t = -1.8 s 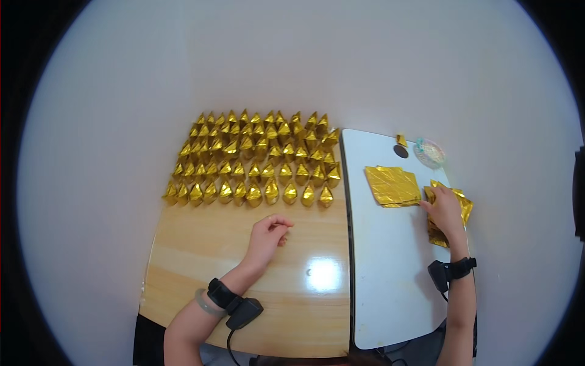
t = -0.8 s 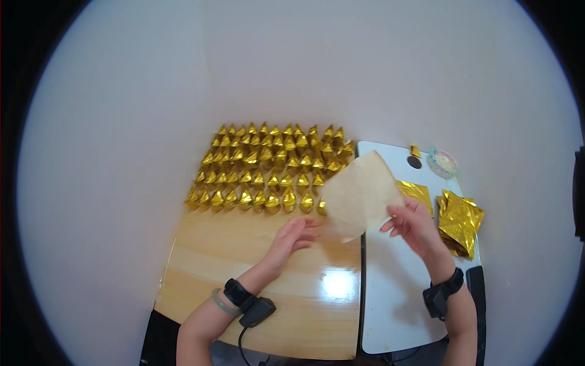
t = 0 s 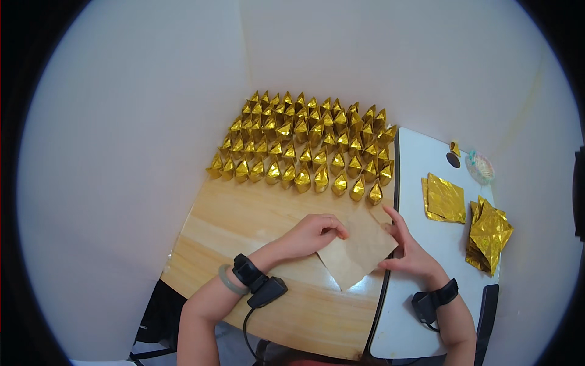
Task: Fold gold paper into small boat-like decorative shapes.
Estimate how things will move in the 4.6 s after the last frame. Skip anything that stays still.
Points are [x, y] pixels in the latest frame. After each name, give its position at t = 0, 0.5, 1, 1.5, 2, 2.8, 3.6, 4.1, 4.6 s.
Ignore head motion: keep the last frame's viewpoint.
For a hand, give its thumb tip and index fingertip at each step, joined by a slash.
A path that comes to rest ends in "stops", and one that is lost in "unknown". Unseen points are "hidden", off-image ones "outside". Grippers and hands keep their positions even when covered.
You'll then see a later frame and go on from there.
gold foil paper sheet: [358, 248] [348, 253] [357, 246] [356, 232] [355, 240] [354, 236] [359, 242] [354, 245] [352, 248]
left hand: [334, 236]/[347, 234] [331, 241]/[347, 245] [345, 247]/[356, 227] [337, 245]/[346, 242] [334, 247]/[341, 246] [342, 251]/[342, 245] [327, 238]/[338, 230] [336, 245]/[338, 233] [336, 248]/[337, 236]
right hand: [378, 263]/[379, 214] [373, 259]/[365, 250] [372, 242]/[378, 210] [368, 251]/[366, 238] [376, 253]/[370, 242] [372, 250]/[368, 243] [383, 257]/[373, 235] [388, 256]/[373, 249] [373, 258]/[378, 250]

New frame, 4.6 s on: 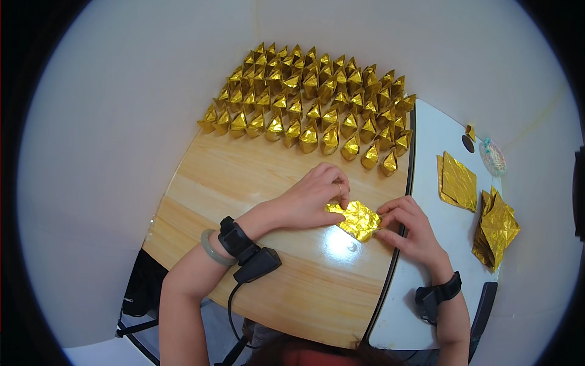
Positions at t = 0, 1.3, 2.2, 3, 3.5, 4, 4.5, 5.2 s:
left hand: [339, 219]/[341, 205] [338, 224]/[342, 210] [327, 211]/[344, 216] [340, 232]/[359, 208] [343, 231]/[360, 208] [342, 234]/[358, 205] [349, 238]/[355, 218] [349, 218]/[356, 212]
right hand: [380, 234]/[387, 226] [368, 232]/[379, 210] [387, 228]/[378, 222] [388, 222]/[389, 212] [366, 242]/[371, 221] [365, 238]/[378, 212] [366, 234]/[373, 221] [372, 218]/[377, 205]

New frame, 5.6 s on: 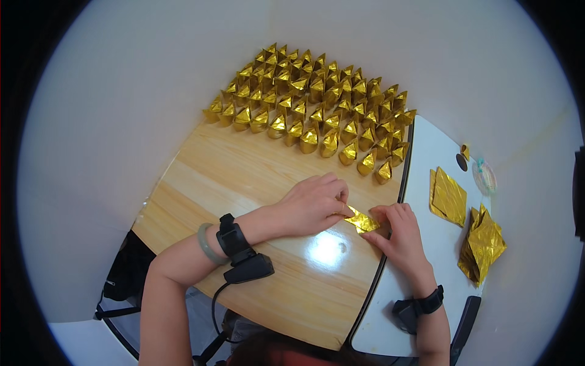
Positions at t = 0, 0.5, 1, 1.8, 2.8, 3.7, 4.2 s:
gold foil paper sheet: [362, 221] [352, 223] [344, 219] [346, 222] [342, 224] [344, 226] [352, 228]
left hand: [339, 219]/[345, 217] [339, 218]/[344, 215] [344, 216]/[347, 211] [339, 234]/[346, 209] [341, 221]/[354, 199] [344, 225]/[360, 205] [351, 225]/[355, 216]
right hand: [369, 234]/[376, 213] [370, 238]/[371, 218] [359, 234]/[360, 219] [359, 232]/[361, 217] [357, 230]/[365, 219] [358, 228]/[370, 214] [351, 231]/[362, 211]

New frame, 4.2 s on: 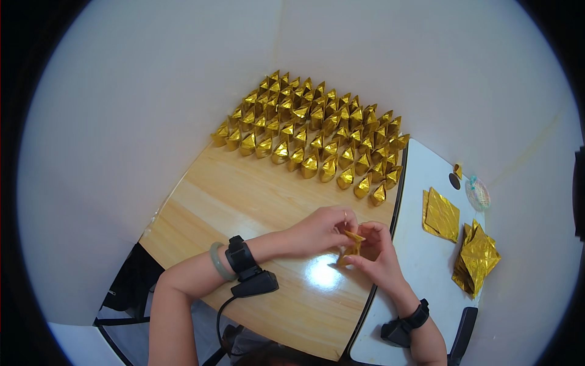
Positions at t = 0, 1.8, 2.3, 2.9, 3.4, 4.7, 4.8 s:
gold foil paper sheet: [350, 247] [347, 242] [346, 240] [350, 242] [349, 235] [361, 238] [361, 239]
left hand: [348, 244]/[352, 236] [339, 252]/[339, 235] [338, 244]/[339, 232] [339, 237]/[337, 233] [348, 230]/[349, 224] [351, 238]/[354, 232] [352, 239]/[355, 233]
right hand: [349, 249]/[359, 231] [355, 246]/[358, 236] [357, 251]/[355, 245] [364, 246]/[361, 241] [357, 240]/[361, 231] stops

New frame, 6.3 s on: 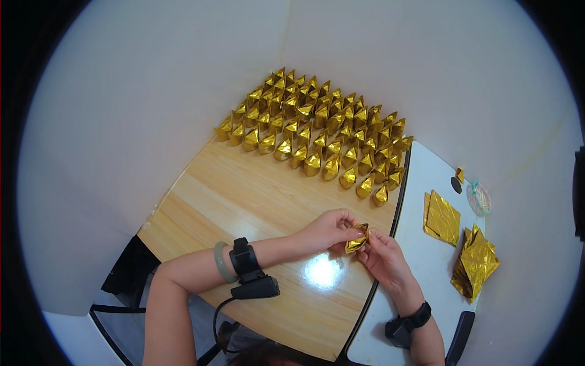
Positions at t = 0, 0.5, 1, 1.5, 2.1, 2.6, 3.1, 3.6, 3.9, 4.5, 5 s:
gold foil paper sheet: [356, 239] [353, 220] [366, 224] [396, 201] stops
gold foil paper sheet: [443, 218] [443, 218] [443, 218] [443, 218] [442, 210] [448, 215] [467, 208] [356, 257] [349, 255] [345, 254] [350, 244]
left hand: [359, 235]/[358, 229] [349, 233]/[355, 217] [350, 230]/[358, 222] [354, 234]/[360, 233] [353, 235]/[359, 235] [350, 235]/[357, 236] [352, 237]/[358, 237] [345, 228]/[357, 216] [329, 237]/[350, 226] [324, 224]/[339, 231] [342, 225]/[351, 212]
right hand: [372, 231]/[362, 237] [362, 242]/[370, 231] [366, 240]/[374, 231] [396, 210]/[400, 205] [433, 221]/[448, 216] [436, 223]/[442, 228] [472, 223]/[467, 221] [370, 259]/[375, 242] [374, 253]/[378, 236] [370, 262]/[367, 252] [361, 251]/[370, 237]

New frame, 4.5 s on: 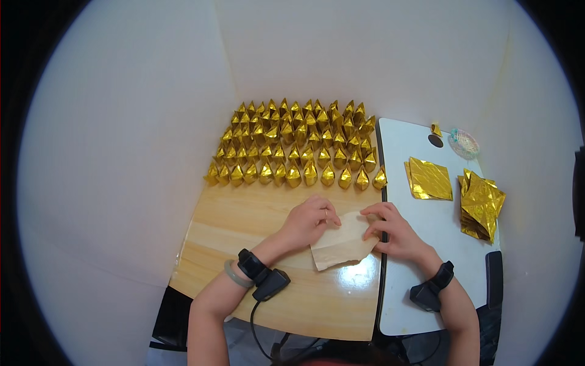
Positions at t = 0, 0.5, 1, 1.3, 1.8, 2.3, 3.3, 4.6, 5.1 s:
gold foil paper sheet: [344, 241] [345, 231] [345, 223] [352, 223] [354, 222] [349, 223] [355, 231] [351, 234] [350, 234]
left hand: [322, 222]/[337, 224] [335, 217]/[341, 204] [346, 255]/[359, 230] [343, 260]/[360, 237] [336, 238]/[348, 228] [341, 239]/[340, 233] [336, 240]/[343, 231] [334, 239]/[337, 230] [338, 242]/[343, 223]
right hand: [375, 241]/[368, 233] [363, 235]/[368, 220] [355, 247]/[359, 210] [357, 246]/[364, 208] [375, 236]/[366, 223] [362, 234]/[359, 222] [373, 236]/[364, 223] [367, 236]/[364, 223] [363, 240]/[366, 223]

